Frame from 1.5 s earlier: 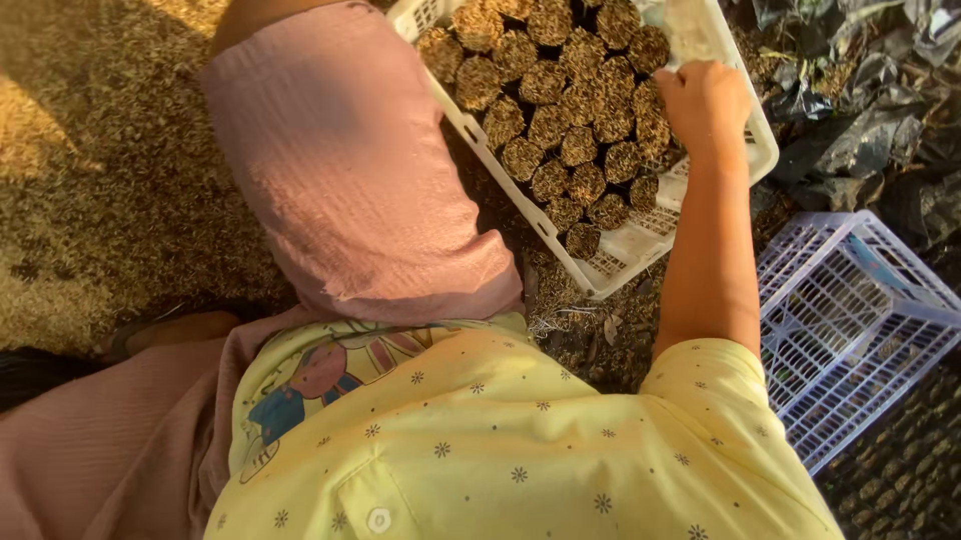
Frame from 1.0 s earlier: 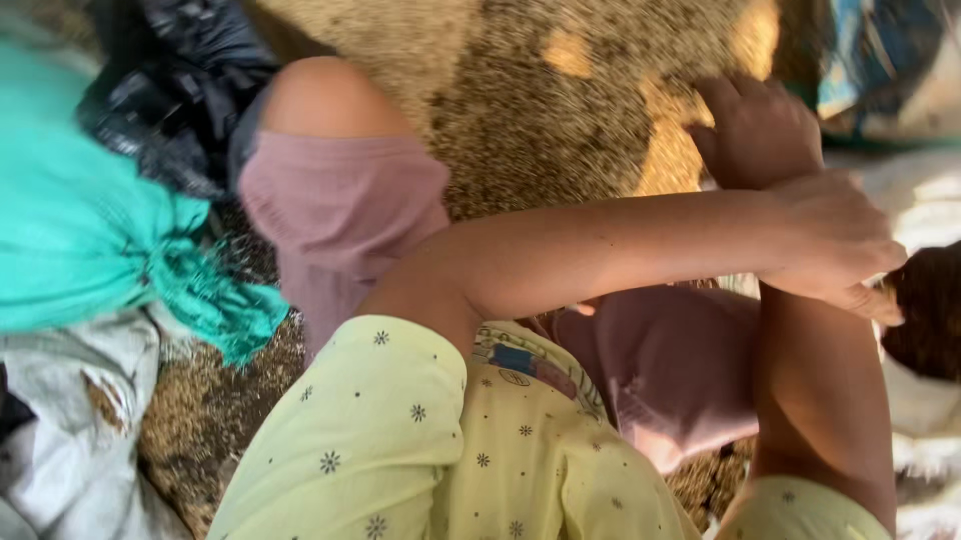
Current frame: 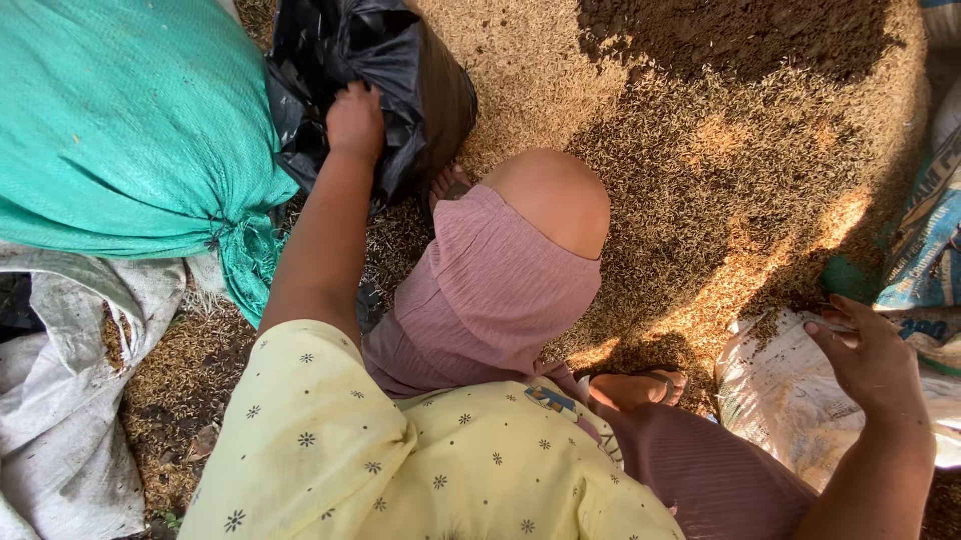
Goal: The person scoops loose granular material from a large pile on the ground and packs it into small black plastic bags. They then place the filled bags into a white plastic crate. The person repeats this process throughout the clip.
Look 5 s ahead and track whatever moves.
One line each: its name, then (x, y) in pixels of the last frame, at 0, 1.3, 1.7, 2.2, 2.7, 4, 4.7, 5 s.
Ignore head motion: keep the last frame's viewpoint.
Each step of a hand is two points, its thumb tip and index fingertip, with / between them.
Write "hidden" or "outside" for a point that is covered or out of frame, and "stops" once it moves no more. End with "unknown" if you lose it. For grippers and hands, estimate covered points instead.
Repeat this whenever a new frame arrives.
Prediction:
bunch of small black plastic bags: hidden (780, 170) (714, 125) (681, 165) stops
small black plastic planting bag: hidden hidden hidden (678, 86) (877, 239) (850, 318) (897, 290) (796, 218)
left hand: (369, 110)/(366, 87) (736, 127)/(762, 106) (651, 153)/(667, 110) (675, 105)/(666, 89) (840, 259)/(842, 249) (848, 287)/(836, 287) (874, 295)/(862, 297) (792, 191)/(804, 199)
right hand: (805, 329)/(846, 304) (871, 369)/(903, 333) (870, 348)/(903, 315) (848, 349)/(879, 316) (856, 288)/(870, 263) (865, 322)/(897, 332) (784, 324)/(825, 302) (847, 263)/(849, 250)

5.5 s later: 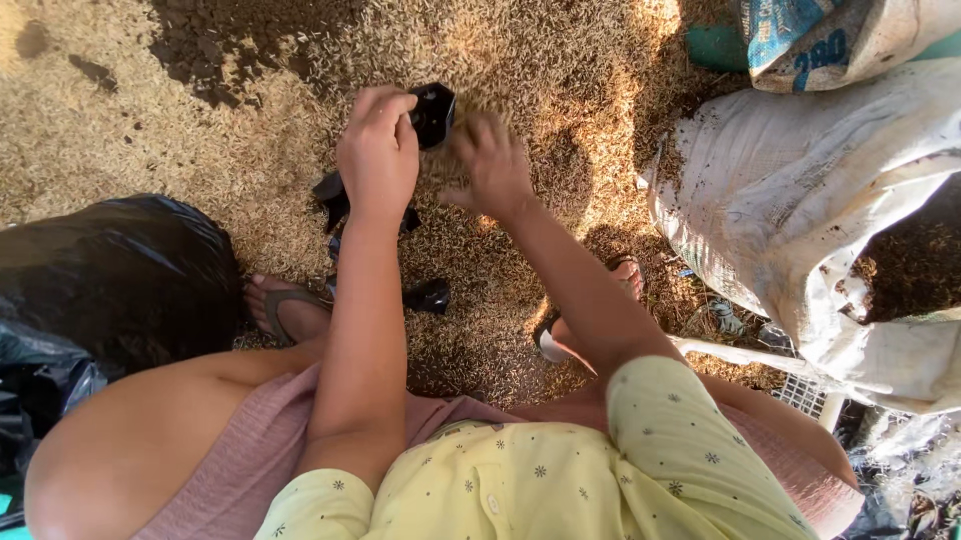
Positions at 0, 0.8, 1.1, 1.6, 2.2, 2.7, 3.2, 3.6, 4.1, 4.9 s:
small black plastic planting bag: (429, 116) (396, 79) (426, 92) (492, 152) (496, 152) (493, 163) stops
left hand: (404, 118)/(411, 107) (377, 93)/(376, 73) (403, 102)/(407, 84) (480, 162)/(482, 145) (479, 175)/(479, 139) (481, 175)/(488, 148) (469, 177)/(480, 152) (483, 176)/(480, 168) (472, 182)/(473, 154) (471, 152)/(459, 136)
right hand: (444, 199)/(455, 127) (509, 94)/(503, 73) (465, 181)/(464, 130) (530, 134)/(527, 112) (520, 156)/(521, 122) (511, 173)/(513, 173) (521, 211)/(561, 166) (549, 185)/(553, 170) (507, 161)/(517, 147) (516, 160)/(529, 159)

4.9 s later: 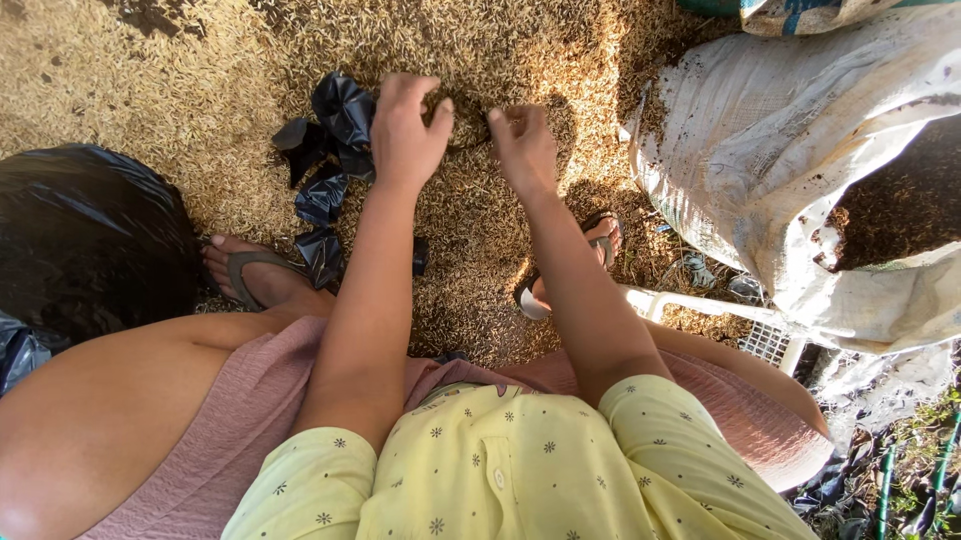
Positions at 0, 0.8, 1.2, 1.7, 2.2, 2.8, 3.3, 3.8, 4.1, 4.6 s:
left hand: (447, 106)/(434, 87) (426, 95)/(420, 91) (428, 124)/(421, 115) (439, 113)/(418, 103) (442, 124)/(423, 95) (442, 130)/(455, 116) (436, 119)/(449, 97) (447, 121)/(438, 110) (440, 131)/(432, 117) (445, 146)/(442, 143)
right hand: (495, 116)/(509, 115) (453, 139)/(458, 110) (468, 142)/(478, 107) (471, 143)/(465, 104) (474, 155)/(467, 147) (517, 119)/(517, 92) (467, 116)/(458, 114) (465, 139)/(485, 123) (483, 131)/(488, 115) (475, 172)/(457, 148)

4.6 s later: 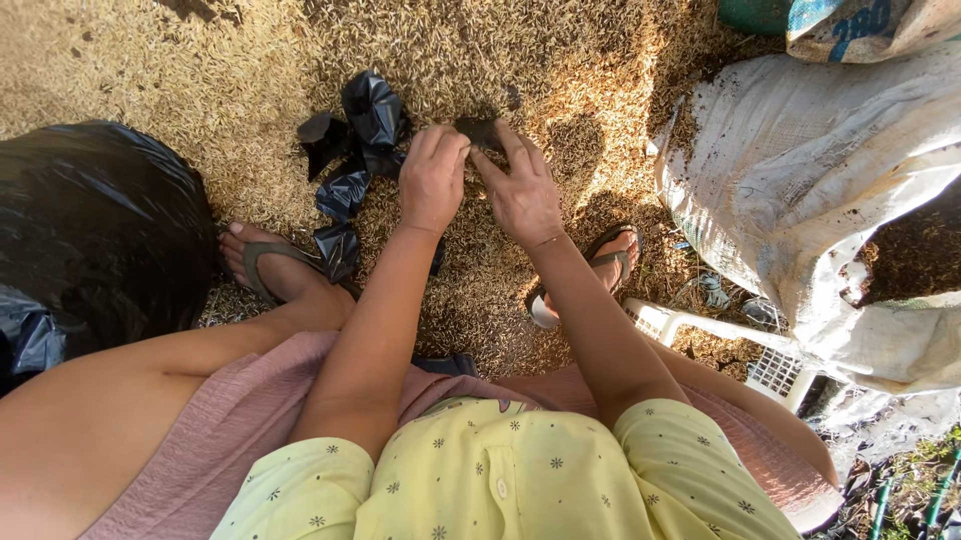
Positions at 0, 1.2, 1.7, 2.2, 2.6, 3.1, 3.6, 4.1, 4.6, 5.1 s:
small black plastic planting bag: (478, 138) (486, 123) (480, 116) (468, 117) (463, 129) (469, 125) (471, 130) (467, 126) (478, 125) (477, 126)
left hand: (464, 148)/(462, 145) (475, 108)/(475, 106) (468, 107)/(471, 106) (450, 96)/(445, 98) (445, 125)/(438, 112) (451, 118)/(448, 125) (455, 115)/(446, 122) (452, 122)/(447, 114) (458, 127)/(444, 105) (460, 106)/(461, 105)
right hand: (493, 176)/(476, 151) (487, 135)/(497, 121) (493, 136)/(495, 121) (501, 133)/(518, 81) (530, 123)/(536, 108) (549, 88)/(555, 81) (541, 145)/(548, 129) (479, 128)/(474, 117) (473, 154)/(509, 122) (528, 107)/(535, 88)

